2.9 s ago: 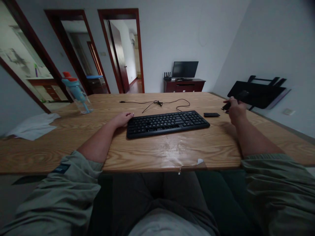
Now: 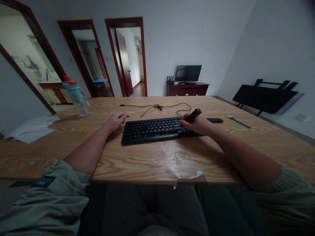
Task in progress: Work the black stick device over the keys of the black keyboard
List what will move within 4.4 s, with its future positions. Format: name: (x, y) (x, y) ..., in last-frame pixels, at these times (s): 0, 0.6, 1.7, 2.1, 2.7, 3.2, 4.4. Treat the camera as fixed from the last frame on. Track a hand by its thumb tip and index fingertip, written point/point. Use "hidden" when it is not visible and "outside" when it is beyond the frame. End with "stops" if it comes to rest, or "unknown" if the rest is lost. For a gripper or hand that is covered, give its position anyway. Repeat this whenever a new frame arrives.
black stick device: (192, 117) (196, 116) (189, 113) (188, 112) (185, 113) stops
right hand: (180, 121)/(183, 124) (184, 120)/(185, 120) (191, 99)/(185, 114) (187, 102)/(184, 111) (181, 105)/(181, 114) (173, 109)/(179, 115) (176, 109)/(178, 115)

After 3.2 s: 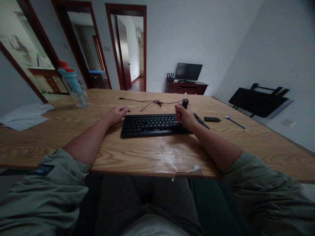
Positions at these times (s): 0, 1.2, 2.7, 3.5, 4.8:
black stick device: (183, 109) (185, 108) (169, 106) (195, 104) (188, 114)
left hand: (129, 109)/(131, 113) (127, 108)/(129, 112) (134, 113)/(132, 117) (127, 109)/(128, 114) (167, 124)/(167, 120)
right hand: (175, 105)/(179, 112) (178, 105)/(179, 111) (162, 104)/(169, 111) (189, 97)/(185, 110) (174, 118)/(174, 117)

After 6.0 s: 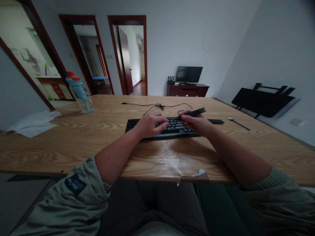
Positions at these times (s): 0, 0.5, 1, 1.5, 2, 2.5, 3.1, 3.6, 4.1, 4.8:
black stick device: (193, 114) (203, 115) (206, 116) (201, 113) (191, 115) (191, 111) (194, 113) (198, 114) (201, 111) (197, 113)
left hand: (167, 124)/(168, 124) (164, 122)/(164, 124) (164, 121)/(162, 124) (164, 121)/(162, 124) (164, 121)/(161, 125) (163, 120)/(161, 124) (140, 110)/(141, 113) (141, 112)/(142, 116) (146, 118)/(143, 121) (181, 136)/(175, 120)
right hand: (181, 118)/(180, 116) (194, 118)/(193, 118) (197, 120)/(196, 119) (192, 119)/(192, 118) (183, 121)/(183, 121) (183, 112)/(186, 113) (185, 109)/(187, 113) (189, 107)/(190, 113) (197, 101)/(194, 110) (195, 105)/(190, 112)

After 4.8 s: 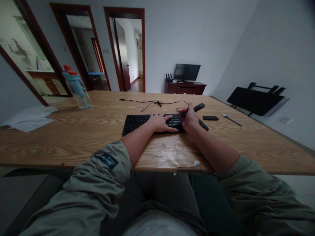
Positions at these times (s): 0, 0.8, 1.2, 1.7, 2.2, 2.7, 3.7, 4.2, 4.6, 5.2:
black stick device: (194, 109) (198, 101) (187, 117) (184, 119) (183, 121) (185, 119) (180, 123) (186, 122) (188, 121) (183, 120)
left hand: (178, 132)/(173, 116) (174, 126)/(173, 122) (160, 118)/(161, 118) (162, 121)/(162, 119) (162, 121)/(163, 120) (162, 121)/(163, 120) (163, 122)/(164, 121) (171, 127)/(173, 126) (176, 128)/(177, 126) (174, 125)/(174, 128)
right hand: (192, 101)/(187, 109) (190, 95)/(190, 102) (183, 123)/(184, 120) (180, 126)/(183, 125) (181, 126)/(181, 127) (183, 125)/(182, 126) (181, 127)/(181, 127) (184, 126)/(181, 126) (187, 125)/(183, 125) (181, 126)/(183, 128)

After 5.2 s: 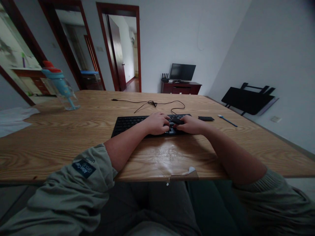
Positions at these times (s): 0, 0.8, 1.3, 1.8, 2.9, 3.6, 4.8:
black stick device: (178, 122) (168, 134) (205, 103) (214, 107) (201, 109) (200, 109) (188, 111)
left hand: (168, 128)/(169, 130) (131, 112)/(134, 111) (122, 113)/(123, 112) (123, 114)/(124, 113) (121, 115)/(125, 114) (122, 114)/(125, 114) (122, 114)/(127, 113)
right hand: (175, 128)/(178, 130) (166, 139)/(163, 131) (198, 108)/(196, 107) (209, 112)/(209, 112) (198, 114)/(199, 114) (198, 115)/(200, 116) (174, 117)/(177, 118)

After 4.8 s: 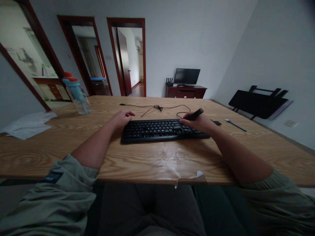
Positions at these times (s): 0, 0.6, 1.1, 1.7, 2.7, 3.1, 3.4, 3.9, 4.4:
black stick device: (194, 115) (199, 119) (197, 118) (198, 120) (199, 119) (202, 114) (198, 119) stops
right hand: (180, 121)/(183, 122) (187, 125)/(186, 124) (185, 122)/(184, 120) (186, 126)/(184, 125) (186, 123)/(185, 121) (186, 117)/(185, 118) (185, 124)/(185, 123) (184, 122)/(185, 124) (185, 120)/(185, 121)

